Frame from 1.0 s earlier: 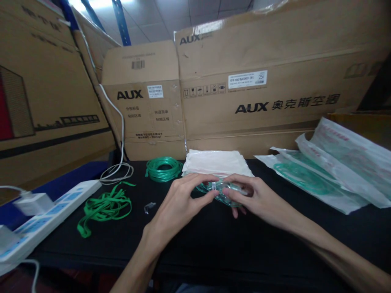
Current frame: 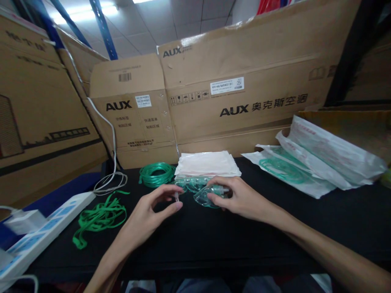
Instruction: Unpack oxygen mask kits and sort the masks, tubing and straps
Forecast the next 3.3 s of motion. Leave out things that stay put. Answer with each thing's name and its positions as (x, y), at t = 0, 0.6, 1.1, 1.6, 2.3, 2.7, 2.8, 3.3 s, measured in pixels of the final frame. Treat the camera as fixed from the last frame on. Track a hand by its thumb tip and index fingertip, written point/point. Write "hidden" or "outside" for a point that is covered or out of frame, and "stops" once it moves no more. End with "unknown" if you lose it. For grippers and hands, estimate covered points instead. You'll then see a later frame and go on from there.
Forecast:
clear green oxygen mask: (209, 196) (206, 202) (245, 179) (210, 177) (204, 182) stops
small metal nose clip: (177, 197) (143, 213) hidden hidden hidden hidden hidden hidden
left hand: (180, 204)/(181, 192) (151, 218)/(153, 202) (168, 204)/(168, 192) (198, 179)/(201, 173) (196, 182)/(200, 175) (196, 183)/(200, 174) (196, 183)/(199, 175) (196, 182)/(200, 177)
right hand: (208, 197)/(206, 195) (205, 203)/(203, 197) (245, 180)/(240, 171) (211, 177)/(208, 169) (210, 172)/(207, 171) (207, 179)/(205, 176) (207, 179)/(204, 178) (210, 180)/(204, 177)

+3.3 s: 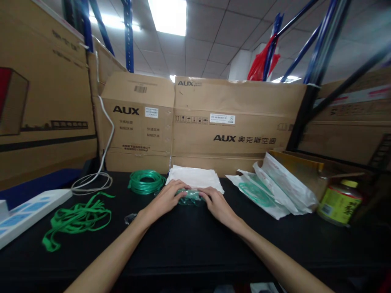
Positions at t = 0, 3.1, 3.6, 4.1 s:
clear green oxygen mask: (192, 195) (202, 198) stops
right hand: (199, 194)/(194, 190) (245, 216)/(236, 214) (297, 175)/(295, 176) (283, 171)/(287, 169)

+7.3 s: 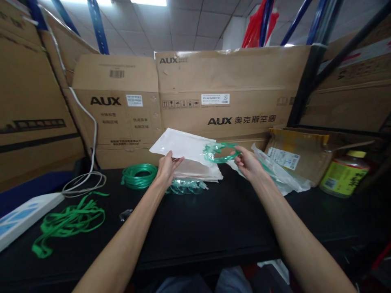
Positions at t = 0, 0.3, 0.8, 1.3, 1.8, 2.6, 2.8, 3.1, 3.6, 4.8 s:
white and clear pouch: (183, 146) (185, 151) (191, 164) (199, 167) (197, 167) (194, 167) stops
coil of green tubing: (222, 152) (250, 142) (247, 139) (241, 139) (237, 139) (197, 226) (200, 231) (199, 238) (196, 238) (204, 242)
clear green oxygen mask: (211, 151) (238, 140) (239, 134) (239, 133) (234, 134) (188, 211) (183, 214) (186, 211) (188, 209) (159, 192)
green elastic strap: (212, 150) (240, 139) (240, 132) (239, 133) (233, 133) (191, 221) (191, 224) (193, 224) (192, 221) (166, 212)
left hand: (174, 149)/(176, 149) (180, 152)/(183, 154) (174, 148)/(166, 141) (192, 165)/(190, 162) unknown
right hand: (235, 146)/(237, 148) (262, 140)/(265, 143) (265, 134)/(265, 140) (262, 135)/(261, 135) (259, 133)/(257, 134) (209, 200)/(204, 192) (208, 207)/(205, 191) (201, 216)/(198, 215) (200, 213)/(199, 217) (204, 216)/(200, 214)

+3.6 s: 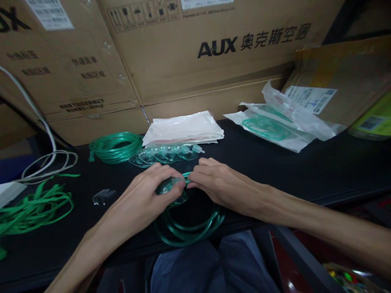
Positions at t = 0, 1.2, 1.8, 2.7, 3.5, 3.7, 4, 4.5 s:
coil of green tubing: (191, 212) (202, 215) (209, 212) (231, 200) (224, 197) (215, 188) (112, 115) (91, 138)
clear green oxygen mask: (170, 188) (112, 173) (132, 196) (110, 203) stops
green elastic strap: (181, 198) (139, 195) (161, 198) (151, 204) stops
left hand: (185, 183)/(185, 186) (120, 159)/(128, 160) (153, 180)/(159, 181) (203, 177)/(200, 171) (224, 163)/(216, 168) (207, 151)/(198, 166) (99, 100)/(106, 123) (103, 136)/(94, 141)
right hand: (193, 185)/(192, 190) (198, 188)/(194, 185) (218, 182)/(209, 169) (219, 164)/(208, 164) (225, 161)/(203, 152) (226, 158)/(213, 136) (239, 147)/(228, 128) (235, 150)/(223, 135)

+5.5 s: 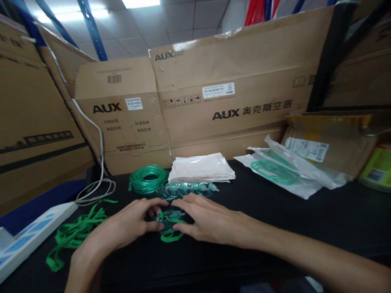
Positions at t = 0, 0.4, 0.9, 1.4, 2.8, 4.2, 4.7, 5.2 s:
clear green oxygen mask: (169, 220) (180, 198) (182, 181) (184, 184) (193, 193) stops
green elastic strap: (171, 233) (186, 222) (189, 203) (190, 205) (175, 219) (192, 224) (187, 213) (183, 221)
left hand: (163, 222)/(168, 202) (175, 190)/(180, 190) (176, 180)/(178, 179) (180, 185)/(179, 189) (190, 198)/(189, 195) (192, 195)/(188, 192) (184, 188)/(182, 190) (190, 193)/(189, 190)
right hand: (174, 233)/(170, 206) (178, 212)/(173, 195) (186, 185)/(182, 174) (185, 189)/(181, 178) (188, 203)/(182, 188) (193, 199)/(186, 193) (192, 196)/(187, 185) (192, 196)/(186, 189)

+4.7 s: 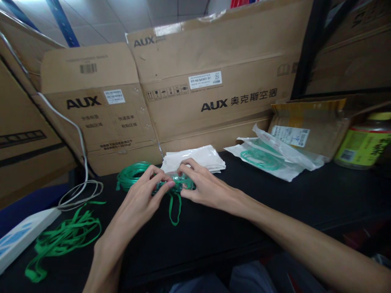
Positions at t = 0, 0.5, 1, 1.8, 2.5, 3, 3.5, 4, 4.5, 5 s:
clear green oxygen mask: (178, 182) (179, 185) (178, 182) (178, 181) (179, 181) (181, 181) (181, 183) (182, 185) (182, 182) (193, 175)
green elastic strap: (175, 207) (172, 215) (173, 212) (171, 205) (175, 219) (168, 210) (166, 216) (166, 216) (169, 224) (172, 226)
left hand: (173, 182)/(172, 185) (180, 186)/(179, 184) (176, 185)/(176, 185) (170, 178)/(169, 178) (178, 184)/(172, 185) (176, 183)/(174, 188) (177, 184)/(172, 193) (178, 188)/(174, 197) (181, 187)/(173, 198) (183, 195)/(177, 208)
right hand: (182, 190)/(177, 179) (182, 190)/(176, 183) (183, 191)/(178, 186) (188, 181)/(184, 176) (182, 186)/(176, 179) (180, 185)/(172, 174) (180, 188)/(172, 182) (179, 193)/(172, 188) (181, 192)/(173, 185) (189, 178)/(184, 175)

